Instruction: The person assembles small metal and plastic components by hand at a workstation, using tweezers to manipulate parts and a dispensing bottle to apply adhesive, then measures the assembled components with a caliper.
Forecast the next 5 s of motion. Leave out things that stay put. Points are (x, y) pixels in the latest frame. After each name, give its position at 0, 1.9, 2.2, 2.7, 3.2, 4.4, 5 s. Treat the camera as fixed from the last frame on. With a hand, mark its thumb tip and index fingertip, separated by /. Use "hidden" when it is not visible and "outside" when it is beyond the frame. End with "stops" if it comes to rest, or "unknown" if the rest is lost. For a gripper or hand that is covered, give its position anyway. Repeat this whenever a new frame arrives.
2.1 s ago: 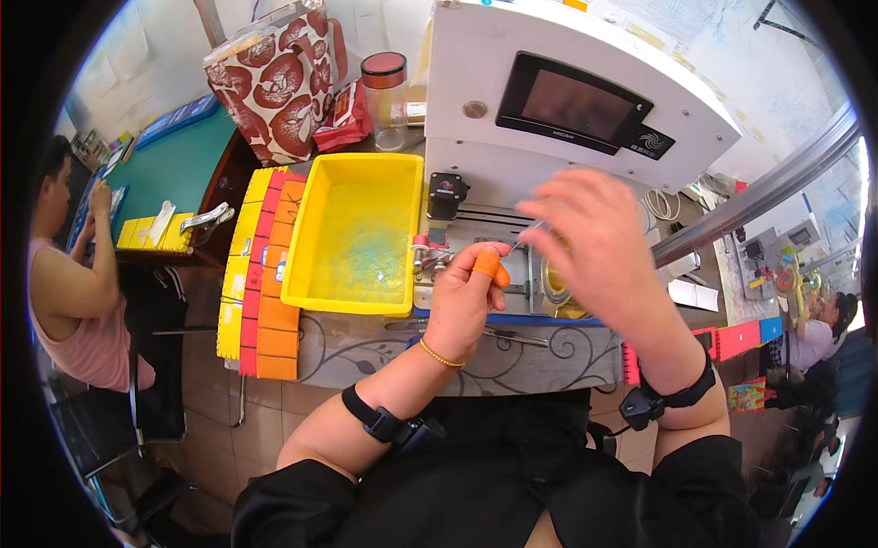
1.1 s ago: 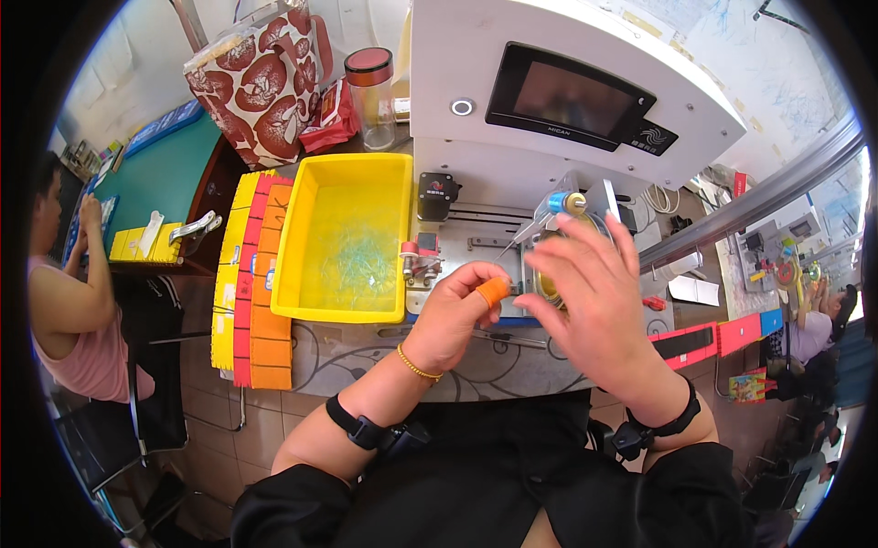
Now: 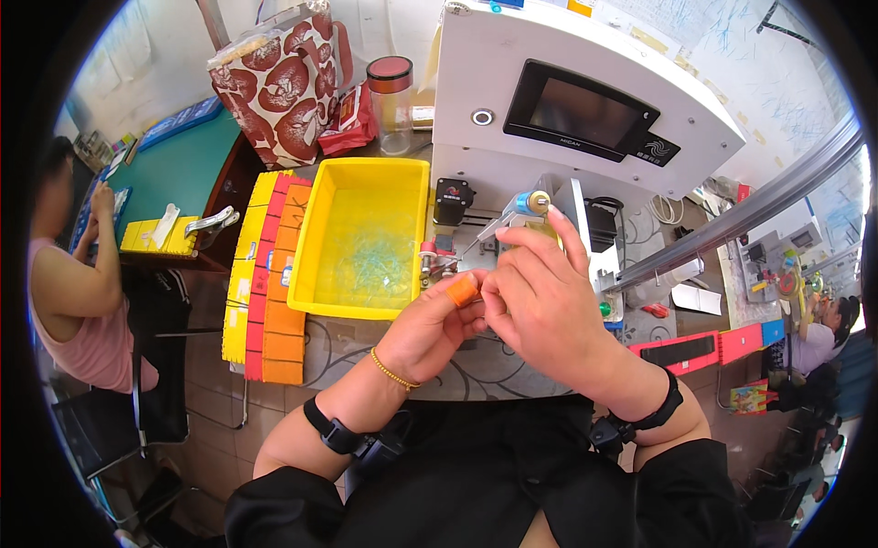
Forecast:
left hand: (466, 279)/(491, 273) (460, 297)/(480, 281) (471, 274)/(486, 276) (484, 268)/(498, 268) (455, 274)/(477, 270) (414, 283)/(411, 289) (404, 280)/(404, 286)
right hand: (497, 289)/(503, 285) (507, 281)/(505, 265) (503, 269)/(498, 253) (496, 276)/(491, 258) (490, 287)/(493, 279) (545, 372)/(547, 367) (541, 370)/(544, 365)

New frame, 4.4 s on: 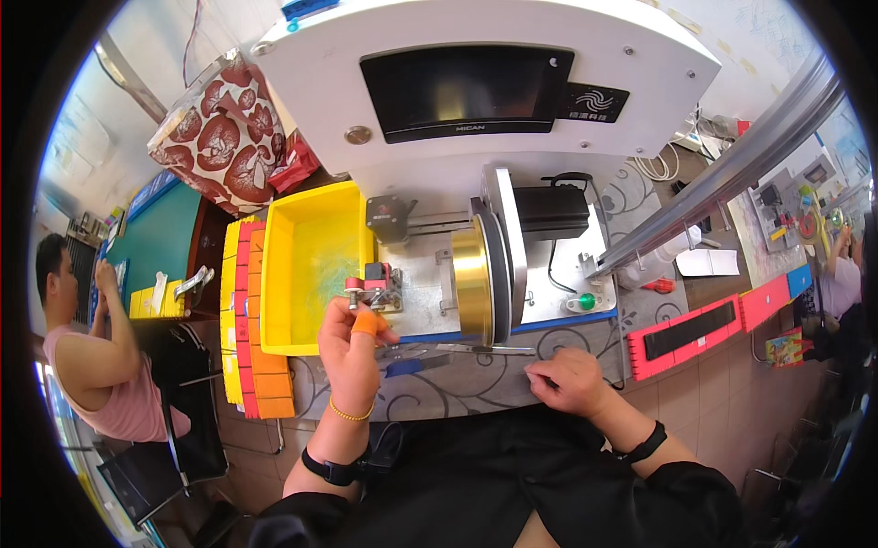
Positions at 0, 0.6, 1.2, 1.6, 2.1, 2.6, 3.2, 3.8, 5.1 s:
white glue bottle with nozzle: (683, 240) (683, 240) (683, 240) (683, 240) (683, 240) (683, 240) (683, 240) (721, 240) (418, 213)
right hand: (536, 374)/(535, 370) (530, 373)/(531, 369) (529, 372)/(531, 367) (531, 372)/(531, 365) (532, 372)/(531, 366) (533, 368)/(534, 363) (631, 326)/(643, 312) (717, 247)/(722, 235) (393, 227)/(413, 201)

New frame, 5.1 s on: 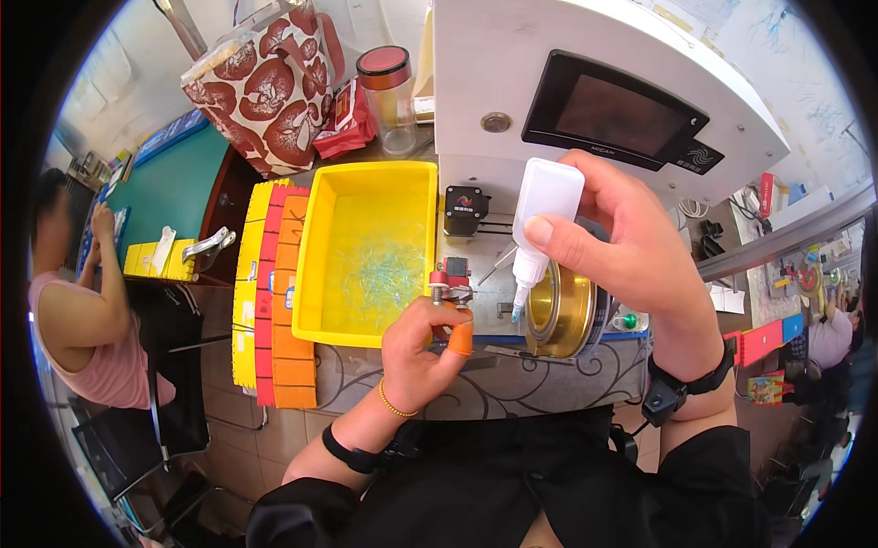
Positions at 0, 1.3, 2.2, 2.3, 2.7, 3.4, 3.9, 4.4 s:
white glue bottle with nozzle: (545, 216) (562, 255) (583, 253) (584, 251) (649, 282) (729, 272) (720, 281) (720, 281)
slim metal scalpel: (521, 355) (521, 355) (521, 355) (521, 355) (521, 355) (521, 355) (521, 355) (555, 364)
left hand: (467, 327)/(461, 321) (467, 322)/(460, 317) (467, 321)/(458, 316) (468, 320)/(459, 315) (466, 318)/(459, 314) (427, 314)/(423, 312) (448, 313)/(443, 308) (480, 262)/(475, 260)
right hand: (534, 228)/(535, 202) (528, 286)/(560, 236) (553, 277)/(586, 231) (553, 274)/(586, 229) (619, 299)/(645, 259) (721, 273)/(737, 265) (525, 368)/(531, 351) (573, 374)/(560, 375)

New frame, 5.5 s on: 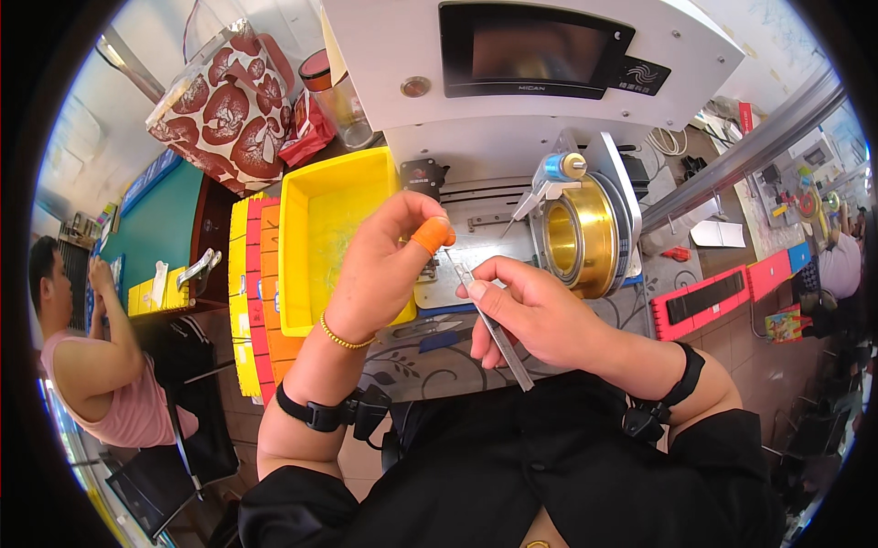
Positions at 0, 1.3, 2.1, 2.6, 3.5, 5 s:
slim metal scalpel: (491, 323) (489, 319) (471, 320) stops
left hand: (443, 225)/(443, 224) (357, 213)/(360, 209) (333, 261)/(351, 278) (330, 277)/(353, 271) (687, 252)/(676, 212) (646, 309)/(641, 316)
right hand: (476, 287)/(464, 301) (504, 334)/(512, 316) (471, 254)/(471, 241) (454, 254)/(455, 245) (728, 205)/(716, 193) (693, 215)/(686, 213)

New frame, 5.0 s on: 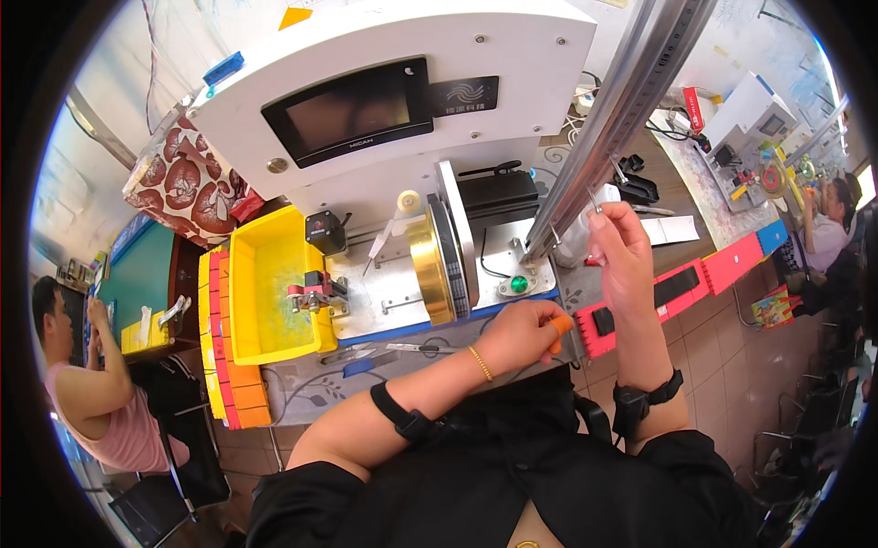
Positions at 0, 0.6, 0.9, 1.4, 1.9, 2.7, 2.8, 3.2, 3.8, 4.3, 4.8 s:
left hand: (569, 322)/(568, 330) (559, 350)/(571, 304) (585, 354)/(607, 313) (580, 359)/(603, 319) (579, 360)/(604, 320) (582, 352)/(604, 318) (582, 353)/(605, 319) (581, 352)/(607, 317) (582, 355)/(607, 320) (583, 349)/(606, 316) (610, 273)/(639, 268)
right hand: (595, 218)/(590, 216) (804, 397)/(803, 395) (714, 326)/(716, 330) (683, 309)/(685, 315) (682, 311)/(684, 316) (653, 330)/(657, 330) (653, 332)/(657, 332) (654, 327)/(657, 327) (664, 321)/(665, 323) (675, 418)/(675, 418) (665, 268)/(662, 266)

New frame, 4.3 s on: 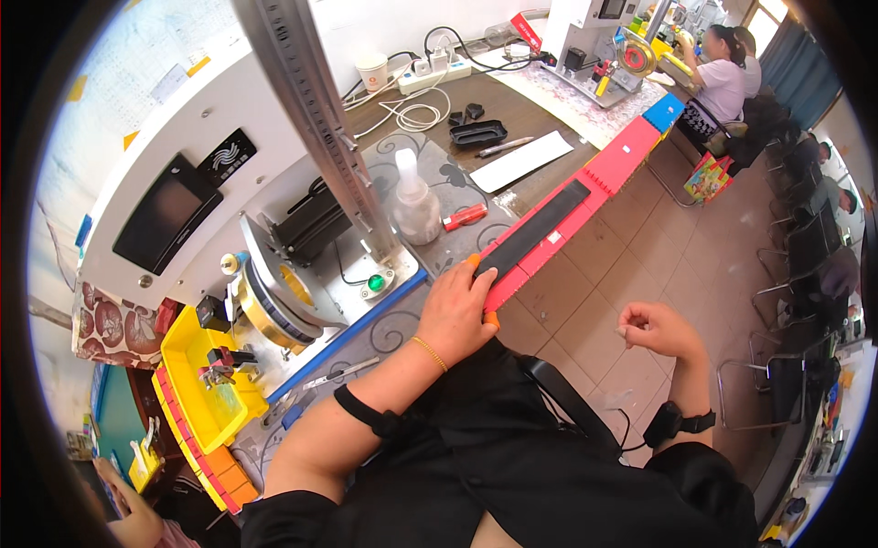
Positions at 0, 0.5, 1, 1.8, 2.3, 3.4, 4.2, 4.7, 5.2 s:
left hand: (489, 314)/(493, 272) (414, 238)/(462, 214) (394, 215)/(426, 214) (414, 304)/(433, 310) (418, 324)/(426, 324) (429, 323)/(439, 326) (434, 336)/(445, 346) (384, 379)/(396, 385) (293, 321)/(304, 295)
right hand: (629, 336)/(630, 336) (465, 201)/(466, 201) (389, 131)/(393, 132) (419, 195)/(425, 194) (420, 270)/(401, 289) (404, 147)/(401, 137) (420, 192)/(421, 188) (421, 242)/(415, 247) (341, 283)/(335, 276)

